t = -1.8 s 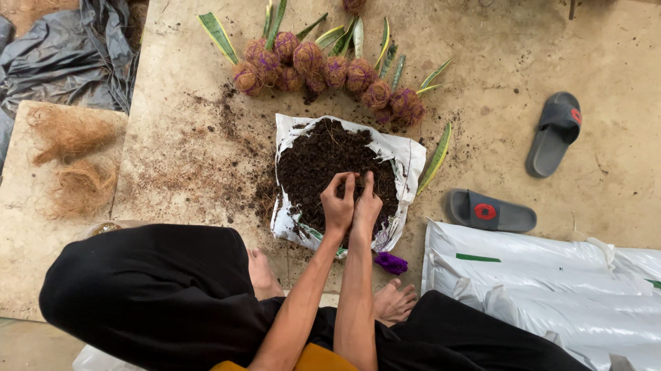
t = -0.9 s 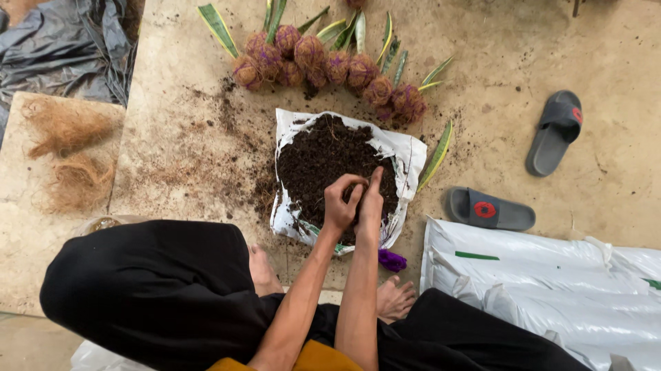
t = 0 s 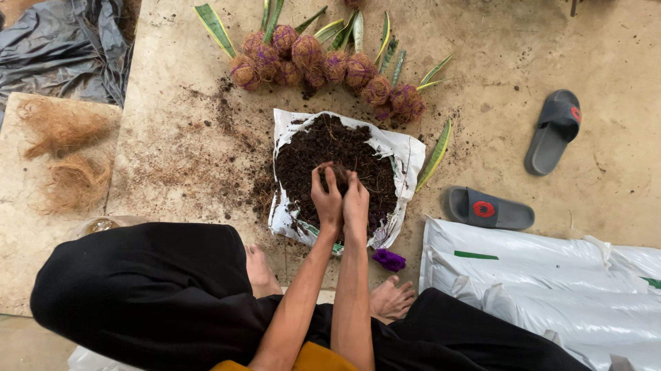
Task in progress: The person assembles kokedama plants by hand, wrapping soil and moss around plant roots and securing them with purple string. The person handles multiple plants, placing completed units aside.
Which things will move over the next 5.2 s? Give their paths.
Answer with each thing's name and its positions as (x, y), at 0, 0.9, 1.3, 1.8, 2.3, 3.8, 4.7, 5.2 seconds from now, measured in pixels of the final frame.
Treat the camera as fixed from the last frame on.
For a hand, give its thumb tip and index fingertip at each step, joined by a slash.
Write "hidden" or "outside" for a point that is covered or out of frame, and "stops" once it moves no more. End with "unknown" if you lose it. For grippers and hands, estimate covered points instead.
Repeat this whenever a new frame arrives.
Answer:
ball of dark soil: (339, 181) (347, 194) (348, 189) (358, 200) (349, 193) (350, 204) (341, 194) (347, 195)
left hand: (330, 171)/(334, 170) (349, 183)/(354, 186) (338, 178)/(347, 189) (355, 185)/(359, 192) (337, 183)/(342, 182) (350, 192)/(353, 195) (322, 173)/(351, 173) (330, 175)/(354, 176)
right hand: (356, 174)/(345, 174) (364, 177)/(348, 189) (367, 183)/(362, 171) (380, 175)/(351, 188) (361, 182)/(348, 187) (364, 190)/(346, 204) (353, 186)/(340, 183) (351, 188)/(345, 187)

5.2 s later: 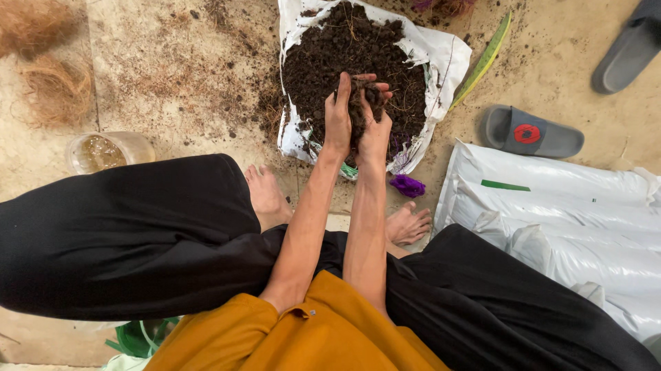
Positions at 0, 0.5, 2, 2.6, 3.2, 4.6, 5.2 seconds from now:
ball of dark soil: (360, 105) (347, 104) (357, 98) (364, 109) (363, 115) (357, 114) (358, 113)
left hand: (340, 77)/(372, 79) (319, 76)/(357, 71) (343, 85)/(366, 77) (360, 96)/(375, 85) (354, 96)/(375, 102) (350, 97)/(360, 102) (356, 91)/(362, 100)
right hand: (365, 96)/(357, 93) (361, 95)/(356, 87) (378, 91)/(360, 100) (384, 88)/(359, 100) (380, 95)/(354, 114) (372, 95)/(349, 106) (375, 98)/(350, 105)

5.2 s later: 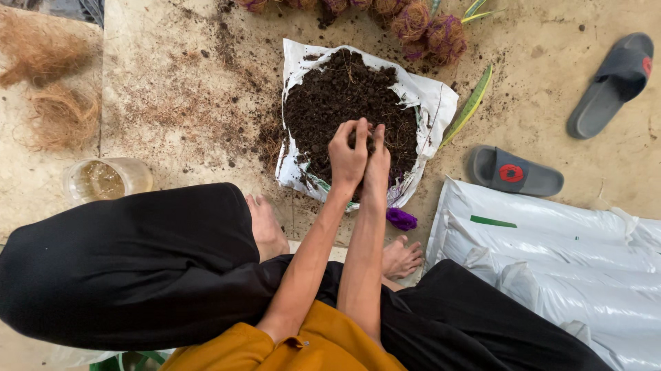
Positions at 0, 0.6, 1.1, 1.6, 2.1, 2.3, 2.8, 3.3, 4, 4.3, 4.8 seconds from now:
left hand: (365, 123)/(369, 131) (380, 132)/(378, 129) (374, 130)/(377, 128) (370, 124)/(365, 109) (344, 113)/(360, 114) (363, 136)/(380, 138) (352, 117)/(363, 113) (376, 128)/(383, 129) (356, 128)/(380, 130) (356, 125)/(377, 133) (356, 128)/(373, 123)
right hand: (382, 129)/(359, 134) (401, 124)/(371, 139) (387, 127)/(381, 121) (388, 125)/(366, 136) (388, 117)/(375, 125) (407, 124)/(384, 115) (375, 117)/(379, 107) (401, 123)/(373, 130) (383, 134)/(366, 131) (382, 133)/(365, 133) (407, 128)/(396, 121)

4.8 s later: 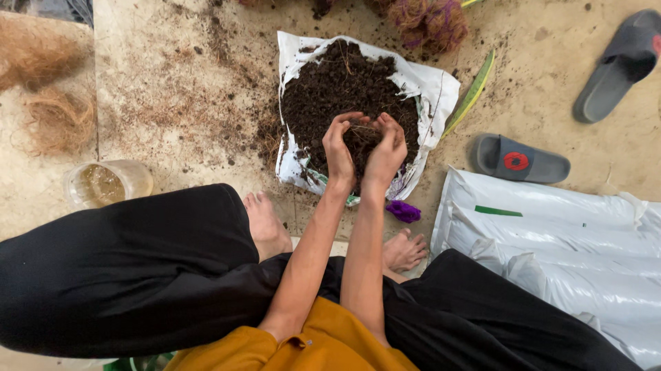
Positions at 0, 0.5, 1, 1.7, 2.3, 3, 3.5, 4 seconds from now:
ball of dark soil: (362, 140) (374, 141) (368, 130) (364, 137) (367, 134) (371, 131) (369, 127) (374, 124)
left hand: (343, 122)/(360, 117) (368, 120)/(377, 114) (347, 111)/(368, 105) (344, 111)/(380, 107) (345, 112)/(381, 105) (352, 112)/(389, 104) (345, 109)/(382, 98) (345, 111)/(378, 97)
right hand: (394, 121)/(382, 114) (405, 120)/(382, 120) (396, 119)/(399, 104) (377, 133)/(366, 124) (368, 128)/(374, 119) (389, 118)/(382, 112) (361, 123)/(367, 112) (357, 130)/(360, 124)

